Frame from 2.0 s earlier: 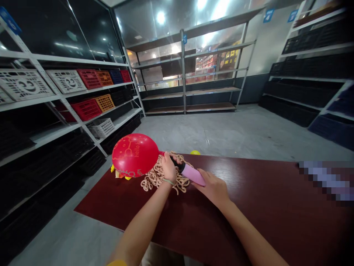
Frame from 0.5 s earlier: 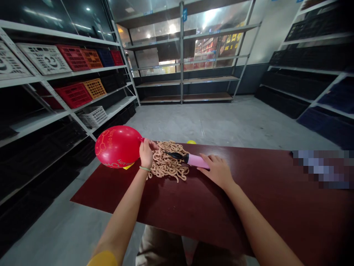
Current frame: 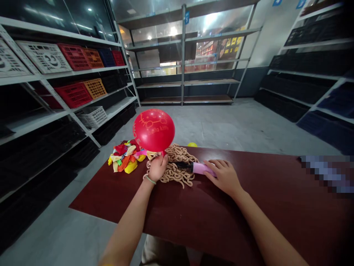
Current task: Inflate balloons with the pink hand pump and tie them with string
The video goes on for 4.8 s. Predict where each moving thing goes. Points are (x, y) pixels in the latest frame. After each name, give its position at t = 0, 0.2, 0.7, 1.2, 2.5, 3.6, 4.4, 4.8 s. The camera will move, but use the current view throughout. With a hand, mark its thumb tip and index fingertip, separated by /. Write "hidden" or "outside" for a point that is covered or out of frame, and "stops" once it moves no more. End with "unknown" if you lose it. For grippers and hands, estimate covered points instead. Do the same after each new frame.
red Hello Kitty balloon: (154, 130) (162, 132) (170, 132) (178, 133) (193, 141) (192, 145) (191, 139) (183, 135)
beige string piece: hidden hidden hidden hidden hidden (178, 142) (175, 155) (178, 156)
left hand: (167, 155)/(165, 162) (172, 159)/(168, 163) (174, 162)/(171, 164) (170, 157)/(168, 161) (175, 157)/(175, 158) (176, 158)/(176, 159) (171, 154)/(172, 155) (172, 155)/(172, 157)
right hand: (206, 171)/(204, 161) (210, 168)/(205, 159) (177, 158)/(165, 154) (174, 152)/(169, 151) (194, 184)/(187, 182) (183, 125)/(180, 126) (182, 157)/(176, 156) (186, 159)/(185, 156)

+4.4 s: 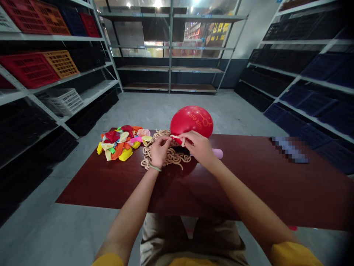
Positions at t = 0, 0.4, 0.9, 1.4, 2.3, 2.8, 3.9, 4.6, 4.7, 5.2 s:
red Hello Kitty balloon: (191, 123) (183, 119) (177, 117) (182, 118) (181, 122) (186, 124) (187, 124) (190, 124) stops
beige string piece: (177, 138) (178, 140) (180, 141) (182, 141) (181, 136) (182, 146) (175, 143) (177, 136) (178, 136) (173, 148)
left hand: (171, 139)/(171, 139) (173, 139)/(172, 141) (177, 142)/(176, 144) (173, 140)/(172, 140) (181, 144)/(180, 147) (180, 144)/(179, 150) (180, 144)/(178, 150) (182, 145)/(180, 152) (184, 148)/(181, 155) (184, 151)/(182, 151)
right hand: (184, 140)/(178, 139) (186, 142)/(185, 140) (184, 140)/(184, 139) (191, 139)/(189, 138) (184, 131)/(181, 133) (187, 142)/(185, 141) (194, 147)/(178, 137) (189, 144)/(179, 136) (187, 144)/(181, 139) (178, 145)/(177, 147)

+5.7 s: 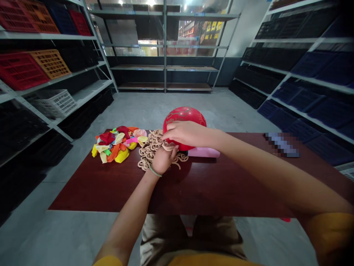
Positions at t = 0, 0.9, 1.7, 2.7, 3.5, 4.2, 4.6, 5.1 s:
red Hello Kitty balloon: (185, 123) (182, 127) (185, 124) (184, 125) (176, 124) (181, 124) (184, 124) (189, 99)
beige string piece: (168, 146) (176, 134) (176, 142) (179, 148) (182, 152) (181, 148) (181, 146) (191, 120)
left hand: (177, 146)/(177, 150) (171, 138)/(175, 144) (182, 148)/(180, 149) (179, 151)/(176, 151) (179, 153)/(178, 151) (176, 149)/(176, 147) (177, 146)/(177, 146) (192, 125)/(189, 116)
right hand: (171, 140)/(169, 145) (189, 122)/(185, 125) (187, 145)/(181, 144) (185, 152)/(183, 155) (184, 152)/(183, 151) (191, 146)/(188, 147) (190, 145)/(188, 145) (207, 138)/(208, 133)

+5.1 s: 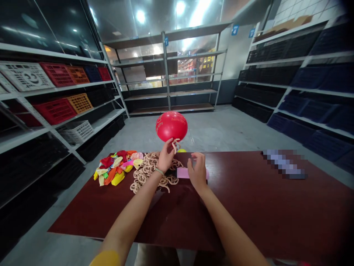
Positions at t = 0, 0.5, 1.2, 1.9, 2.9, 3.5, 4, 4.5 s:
red Hello Kitty balloon: (171, 126) (170, 138) (170, 138) hidden hidden hidden hidden hidden
pink hand pump: (184, 173) (184, 173) (184, 173) (178, 180) (175, 168) (172, 169) (167, 173) (166, 172)
pale yellow balloon: (138, 162) (138, 162) (138, 162) (137, 159) (150, 156) (137, 155) (142, 159) (143, 161)
left hand: (177, 149)/(174, 140) (158, 155)/(159, 151) (134, 166)/(134, 161) (133, 160)/(134, 162) (144, 162)/(144, 158) (134, 161)/(135, 160) (142, 161)/(143, 157) (146, 160)/(145, 160)
right hand: (191, 160)/(191, 155) (183, 164)/(180, 163) (163, 185)/(159, 183) (172, 175)/(170, 169) (191, 176)/(189, 164) (189, 179)/(188, 166) (185, 181)/(183, 168) (185, 181)/(183, 168)

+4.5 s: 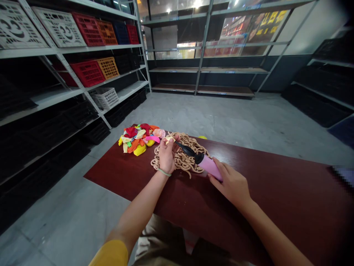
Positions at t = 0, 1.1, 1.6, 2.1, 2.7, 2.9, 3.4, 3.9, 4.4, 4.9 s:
pink hand pump: (204, 162) (203, 162) (194, 164) (192, 166) (199, 164) (194, 163) (202, 164) (196, 162) (201, 164) (203, 161)
pale yellow balloon: (170, 140) (175, 141) (160, 143) (138, 134) (137, 133) (147, 133) (135, 135) (154, 136) (152, 132) (132, 130)
left hand: (173, 139)/(171, 140) (179, 142)/(184, 141) (167, 142)/(171, 146) (155, 138)/(158, 143) (156, 136)/(157, 141) (165, 137)/(167, 142) (153, 136)/(154, 140) (172, 138)/(174, 144) (171, 140)/(173, 145) (155, 135)/(156, 140)
right hand: (212, 173)/(214, 158) (210, 173)/(211, 158) (204, 175)/(202, 160) (203, 177)/(206, 165) (212, 174)/(213, 162) (205, 174)/(207, 162) (213, 173)/(214, 161) (206, 173)/(207, 161) (207, 174)/(209, 163) (214, 172)/(214, 159)

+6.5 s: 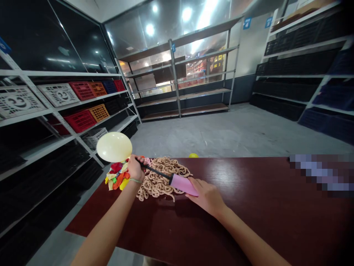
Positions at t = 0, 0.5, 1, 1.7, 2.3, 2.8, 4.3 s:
pink hand pump: (177, 182) (180, 184) (180, 184) (185, 176) (194, 172) (183, 175) (182, 177)
pale yellow balloon: (114, 147) (136, 158) (122, 162) (121, 155) (121, 174) (133, 161) (125, 162)
left hand: (138, 154)/(136, 158) (158, 165)/(160, 171) (148, 159)/(150, 165) (146, 155)/(148, 160) (148, 162)/(150, 166) (158, 163)/(162, 168) (154, 161)/(159, 164)
right hand: (190, 192)/(188, 179) (191, 194)/(189, 181) (191, 191)/(190, 180) (197, 182)/(196, 169) (212, 174)/(206, 165) (199, 182)/(193, 170) (192, 185)/(190, 172)

